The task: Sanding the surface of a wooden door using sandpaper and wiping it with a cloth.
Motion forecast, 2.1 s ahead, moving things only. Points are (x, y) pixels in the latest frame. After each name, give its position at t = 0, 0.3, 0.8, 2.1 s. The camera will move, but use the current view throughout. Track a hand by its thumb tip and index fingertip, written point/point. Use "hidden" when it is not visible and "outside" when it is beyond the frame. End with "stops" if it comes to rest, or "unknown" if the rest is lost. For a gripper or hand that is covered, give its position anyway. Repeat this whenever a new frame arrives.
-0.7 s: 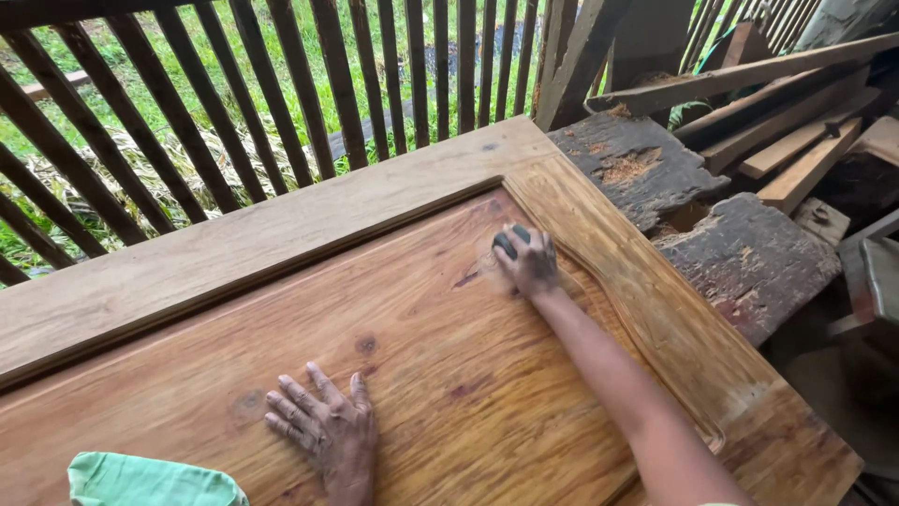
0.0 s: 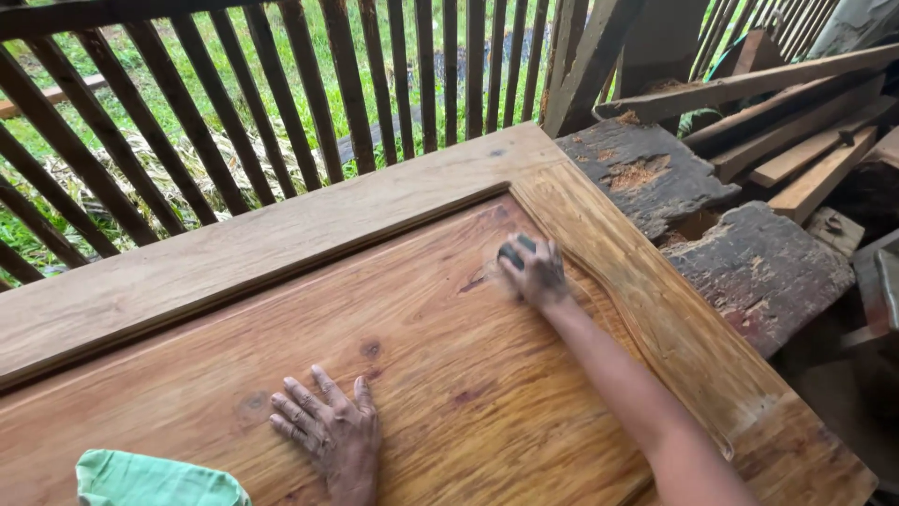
dark folded sandpaper pad: (515, 252) (516, 267) (560, 276) (522, 262)
left hand: (366, 382)/(314, 370) (363, 383)/(310, 373) (441, 346)/(400, 326) (377, 389)/(322, 383)
right hand: (502, 257)/(509, 232) (502, 278)/(509, 256) (537, 282)/(553, 259) (514, 267)/(521, 246)

